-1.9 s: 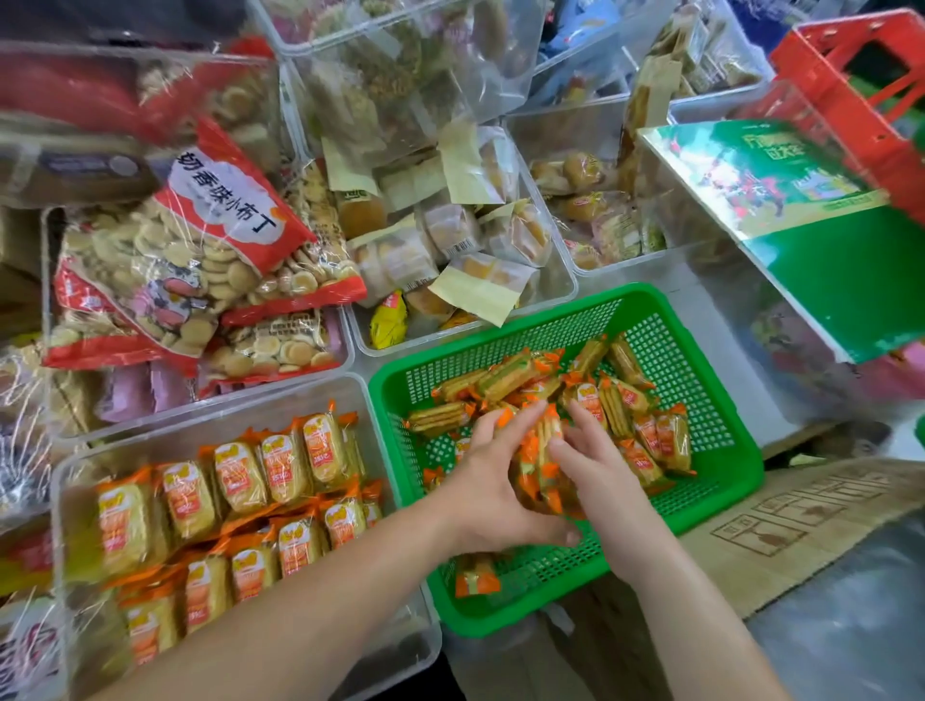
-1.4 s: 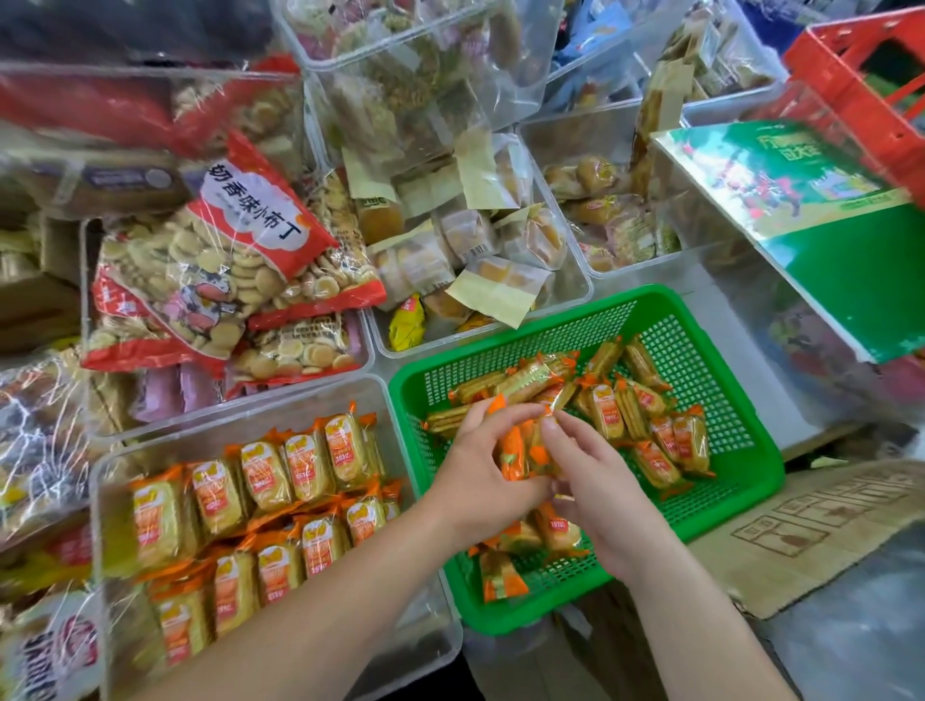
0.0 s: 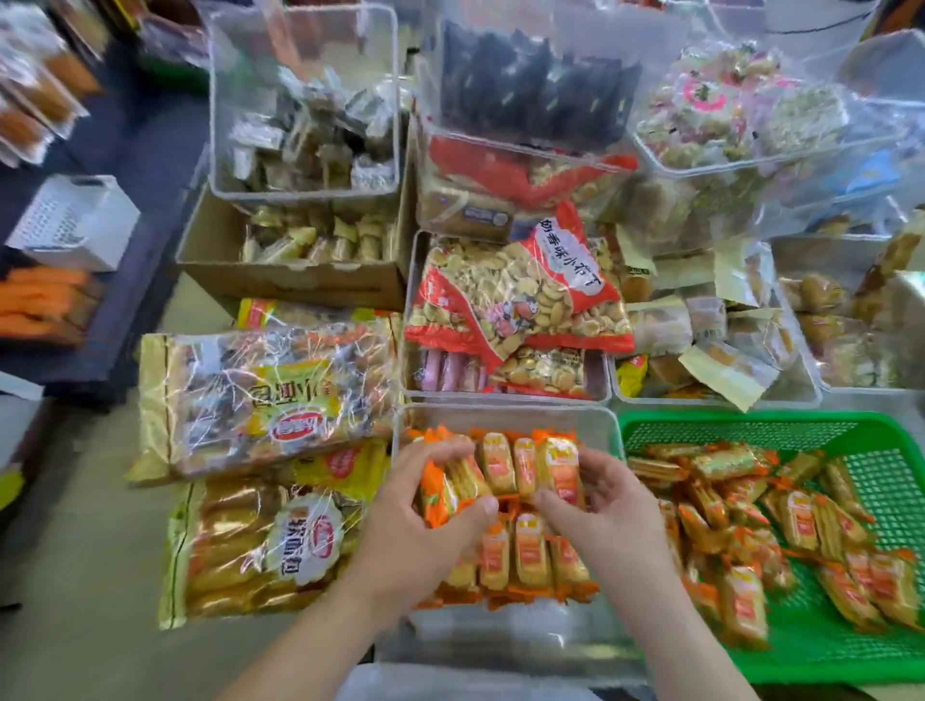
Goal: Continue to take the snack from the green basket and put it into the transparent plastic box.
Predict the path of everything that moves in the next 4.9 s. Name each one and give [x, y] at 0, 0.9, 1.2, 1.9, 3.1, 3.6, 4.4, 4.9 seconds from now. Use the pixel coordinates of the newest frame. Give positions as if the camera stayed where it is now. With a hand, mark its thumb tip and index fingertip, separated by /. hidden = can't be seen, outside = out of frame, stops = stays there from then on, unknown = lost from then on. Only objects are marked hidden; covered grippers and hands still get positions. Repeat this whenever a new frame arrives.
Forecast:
orange-wrapped snack cake: [559, 470] [460, 458] stops
orange-wrapped snack cake: [465, 480] [346, 489] [413, 476] [507, 456] [498, 457] stops
orange-wrapped snack cake: [445, 491] [319, 498] [380, 490] [390, 503] [536, 478] [528, 453] stops
orange-wrapped snack cake: [435, 497] [327, 508] [383, 496] [381, 491] [437, 479] [433, 479] [570, 462] [562, 453]
left hand: [494, 499]/[475, 450] [365, 507]/[347, 450] [432, 504]/[410, 421] [427, 507]/[388, 423] [459, 515]/[455, 413] [448, 513]/[434, 462] [492, 501]/[492, 473] [466, 503]/[469, 480]
right hand: [529, 496]/[557, 454] [458, 449]/[474, 438] [422, 447]/[423, 448] [499, 447]/[523, 441] [525, 495]/[542, 470] [527, 462]/[547, 445] [571, 476]/[587, 466] [566, 453]/[587, 442]

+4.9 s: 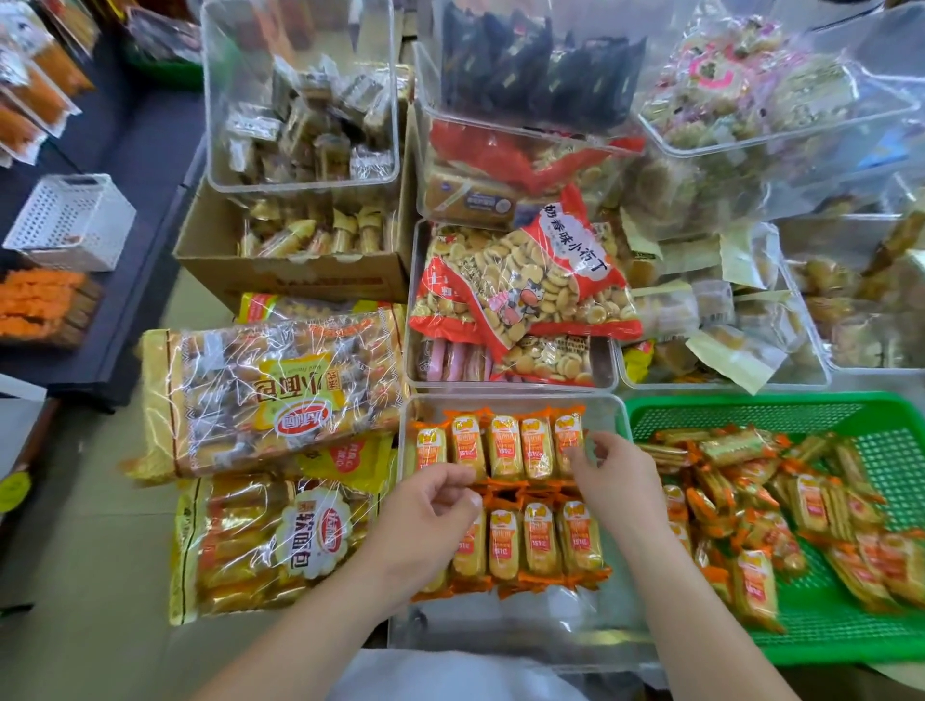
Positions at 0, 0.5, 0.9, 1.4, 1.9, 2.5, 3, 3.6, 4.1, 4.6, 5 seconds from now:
orange-wrapped snack cake: hidden hidden hidden hidden hidden [815, 444] [815, 427] [827, 438] [839, 450] [722, 472] [551, 501]
orange-wrapped snack cake: hidden hidden hidden hidden hidden hidden [780, 466] [752, 465] [741, 445] [673, 451] [466, 494]
orange-wrapped snack cake: hidden hidden hidden hidden hidden hidden [775, 478] [748, 479] [726, 474] [652, 492] [442, 543]
orange-wrapped snack cake: hidden hidden hidden hidden hidden hidden hidden [741, 469] [718, 460] [666, 519] [446, 572]
orange-wrapped snack cake: hidden hidden hidden hidden hidden [767, 449] [769, 449] [736, 452] [711, 445] [620, 457] [409, 515]
left hand: [475, 493]/[477, 469] [609, 527]/[618, 512] [737, 566]/[728, 526] [735, 476]/[713, 412] [771, 531]/[751, 423] [781, 497]/[776, 409] [831, 522]/[800, 449] [771, 496]/[762, 458] [751, 487]/[742, 447] [679, 503]/[663, 452] [476, 551]/[448, 494]
right hand: [574, 441]/[594, 429] [722, 528]/[723, 515] [802, 550]/[803, 532] [848, 472]/[880, 474] [804, 438]/[827, 450] [789, 441]/[797, 426] [811, 449]/[809, 416] [813, 460]/[834, 423] [824, 474]/[850, 436] [701, 503]/[731, 462] [552, 535]/[561, 490]

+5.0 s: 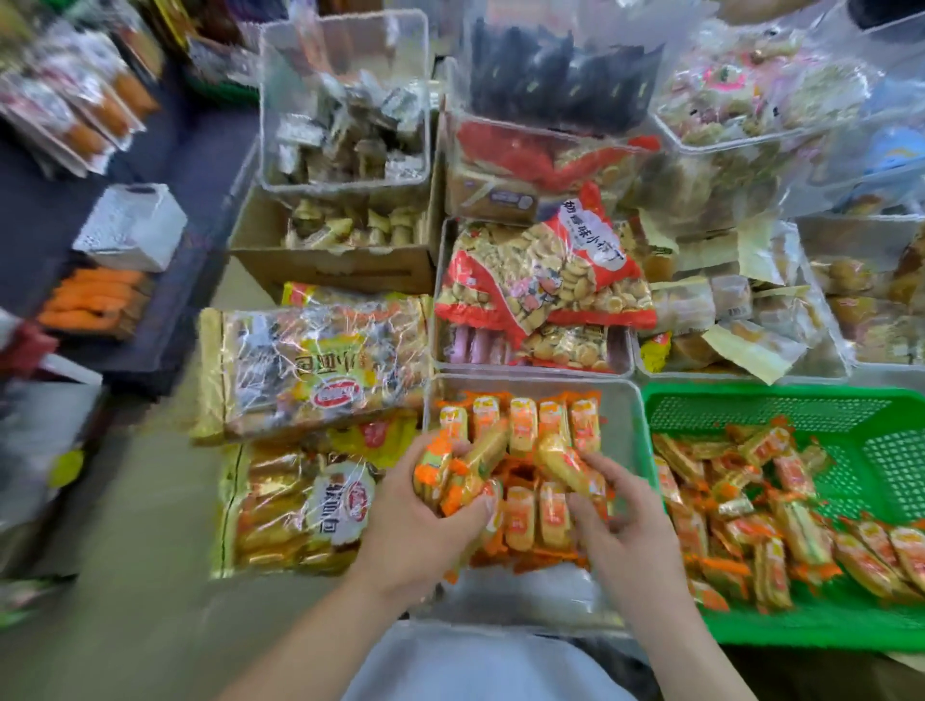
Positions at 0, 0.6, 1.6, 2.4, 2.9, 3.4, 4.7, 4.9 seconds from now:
orange-wrapped snack cake: [565, 465] [495, 504] [444, 519] [434, 519] [425, 519] [425, 519] [425, 519] hidden
orange-wrapped snack cake: [486, 449] [434, 459] [415, 473] [500, 459] [537, 492] [524, 506] [506, 509] hidden
orange-wrapped snack cake: [462, 491] [368, 495] [326, 507] [428, 515] [390, 514] [393, 521] [370, 496] [438, 487]
orange-wrapped snack cake: [465, 517] [368, 536] [351, 542] [430, 538] [381, 511] [386, 516] [358, 491] [405, 473]
orange-wrapped snack cake: [434, 465] [343, 472] [294, 487] [409, 485] [367, 490] [382, 503] [341, 470] [383, 451]
left hand: [493, 500]/[469, 449] [400, 506]/[381, 459] [361, 517]/[339, 468] [456, 531]/[446, 471] [421, 529]/[404, 482] [423, 529]/[405, 435] [400, 504]/[366, 424] [441, 486]/[414, 409]
right hand: [565, 500]/[575, 456] [505, 502]/[530, 459] [445, 499]/[474, 464] [471, 451]/[497, 436] [511, 489]/[528, 455] [500, 497]/[509, 484] [481, 472]/[511, 457] [469, 482]/[459, 472]

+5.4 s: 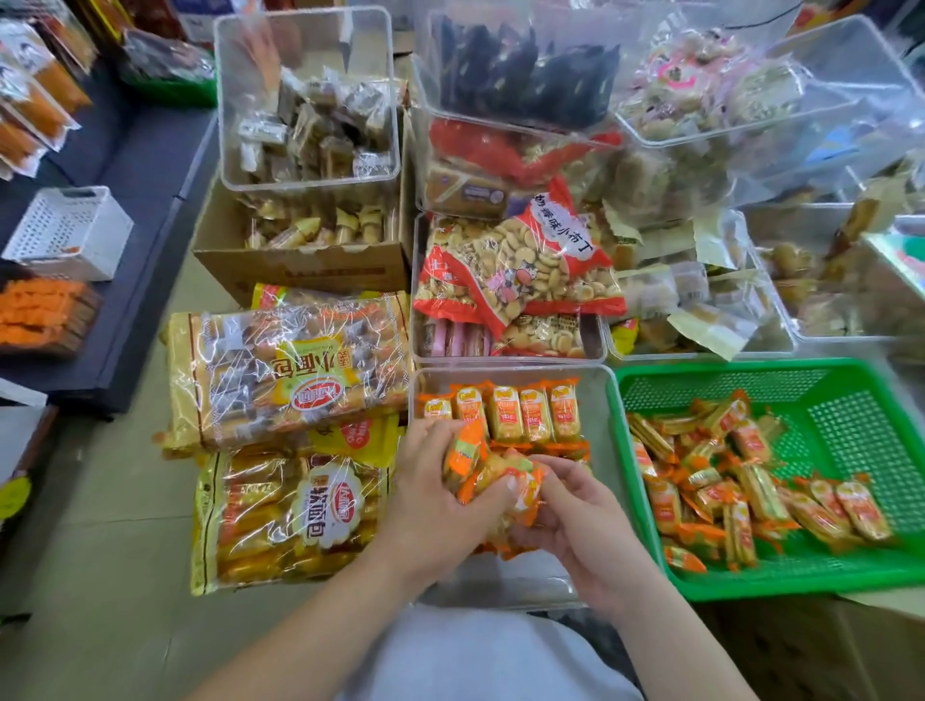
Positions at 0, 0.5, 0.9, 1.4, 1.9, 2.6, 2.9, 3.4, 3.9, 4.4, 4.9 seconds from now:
orange-wrapped snack cake: [517, 484] [528, 493] [520, 496] [538, 505] [546, 494] [511, 493] [519, 494] [519, 494] [519, 494] [519, 494] hidden
orange-wrapped snack cake: [488, 474] [488, 513] [485, 520] [511, 521] [479, 507] [418, 513] [451, 501] [540, 522] [596, 490] [548, 498] [540, 492]
orange-wrapped snack cake: [464, 454] [477, 501] [469, 507] [498, 513] [448, 514] [383, 481] [421, 466] [516, 472] [512, 493] [492, 499] [505, 499]
left hand: [519, 480]/[487, 437] [515, 527]/[478, 460] [517, 539]/[464, 466] [535, 534]/[501, 458] [478, 526]/[431, 464] [425, 495]/[379, 435] [463, 484]/[426, 421] [558, 520]/[522, 437] [528, 519]/[515, 483] [518, 516]/[497, 488] [523, 514]/[503, 489]
right hand: [532, 469]/[522, 463] [547, 460]/[532, 440] [523, 494]/[516, 475] [546, 505]/[536, 476] [539, 514]/[552, 480] [515, 486]/[515, 495] [526, 479]/[535, 469] [544, 498]/[546, 502] [603, 501]/[598, 471] [551, 495]/[561, 447] [544, 483]/[557, 470]

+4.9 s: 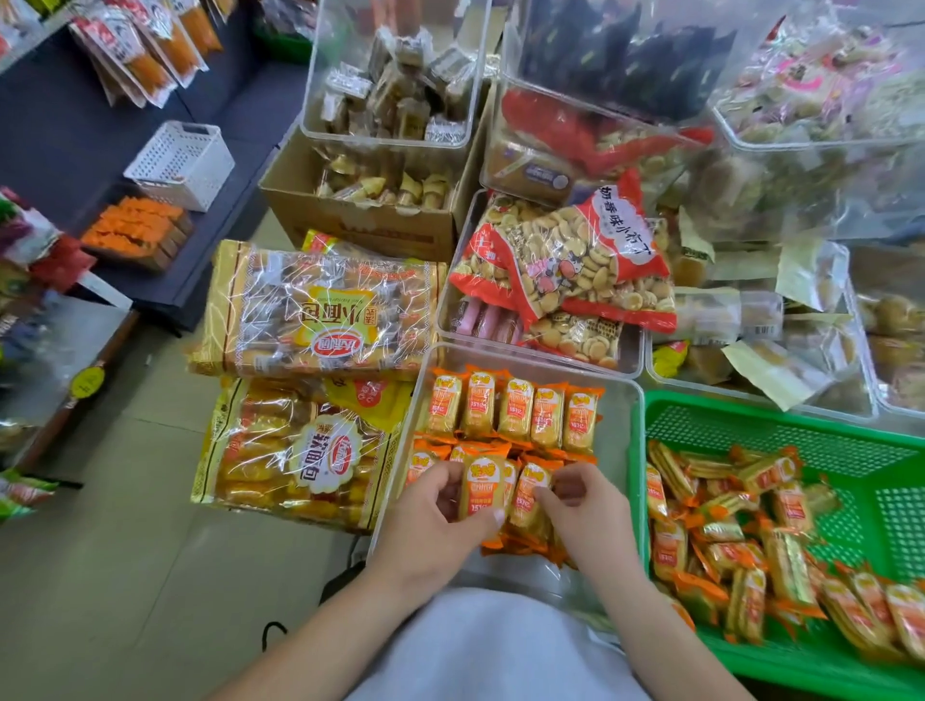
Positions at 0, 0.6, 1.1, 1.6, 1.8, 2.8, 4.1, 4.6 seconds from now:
orange-wrapped snack cake: [486, 490] [522, 491] [579, 509] [565, 501] [567, 503] hidden [570, 491] [570, 491]
orange-wrapped snack cake: hidden hidden hidden hidden hidden hidden [831, 493] [804, 469]
orange-wrapped snack cake: hidden hidden hidden hidden hidden hidden [804, 482] [785, 454]
orange-wrapped snack cake: hidden hidden hidden hidden hidden hidden [800, 507] [789, 484]
orange-wrapped snack cake: hidden hidden hidden hidden hidden hidden [787, 506] [773, 477]
left hand: [501, 510]/[487, 479] [539, 515]/[517, 466] [543, 509]/[544, 484] [524, 496]/[525, 472] [523, 494]/[525, 469] [728, 517]/[702, 442] [808, 538]/[818, 464] [800, 500]/[820, 440]
right hand: [537, 487]/[554, 477] [551, 481]/[558, 472] [596, 495]/[605, 486] [569, 491]/[587, 474] [573, 489]/[594, 474] [863, 561]/[906, 586] [825, 498]/[831, 482] [838, 489]/[802, 479]

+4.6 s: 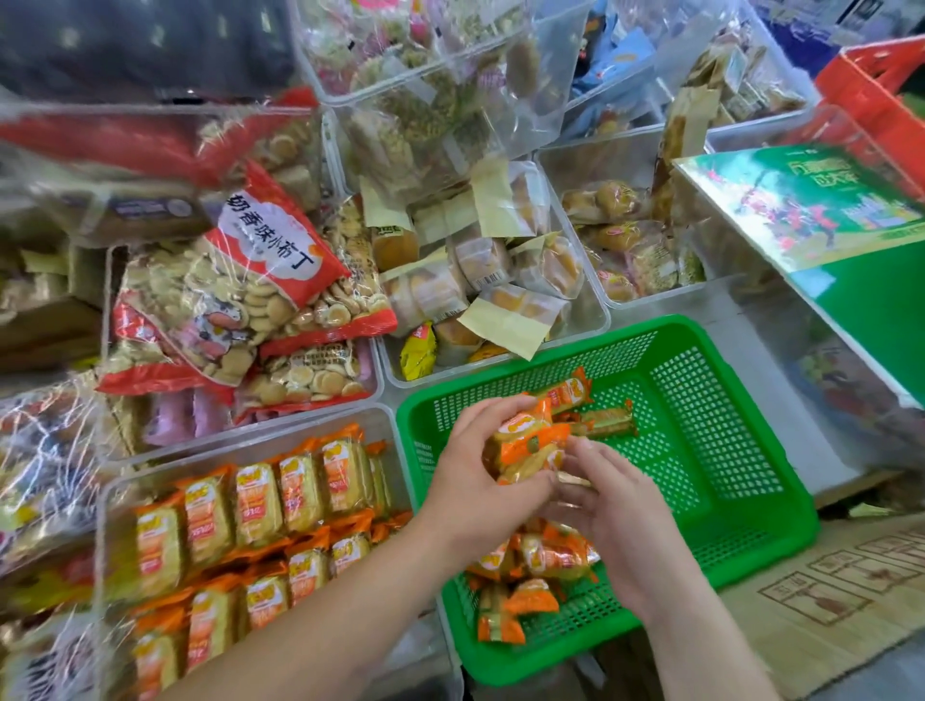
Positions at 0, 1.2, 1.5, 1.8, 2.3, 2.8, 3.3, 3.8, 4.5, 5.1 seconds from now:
orange-wrapped snack cake: [532, 445] [79, 580] [102, 594] [122, 586] [131, 542] [116, 544] stops
orange-wrapped snack cake: [517, 431] outside outside outside outside outside [64, 573] [162, 537] [134, 533] [64, 560]
orange-wrapped snack cake: [529, 463] outside outside outside outside outside outside outside outside [124, 619]
orange-wrapped snack cake: [515, 463] outside outside outside outside outside outside outside outside [88, 656]
left hand: [546, 472]/[539, 403] outside outside outside outside outside outside outside outside [93, 608]/[124, 589]
right hand: [574, 441]/[547, 443] [103, 541]/[110, 546] [89, 624]/[142, 540] [106, 595]/[168, 516] [129, 531]/[161, 488] outside [96, 556]/[98, 508] [176, 500]/[187, 449] [111, 575]/[126, 501] [158, 594]/[193, 539]

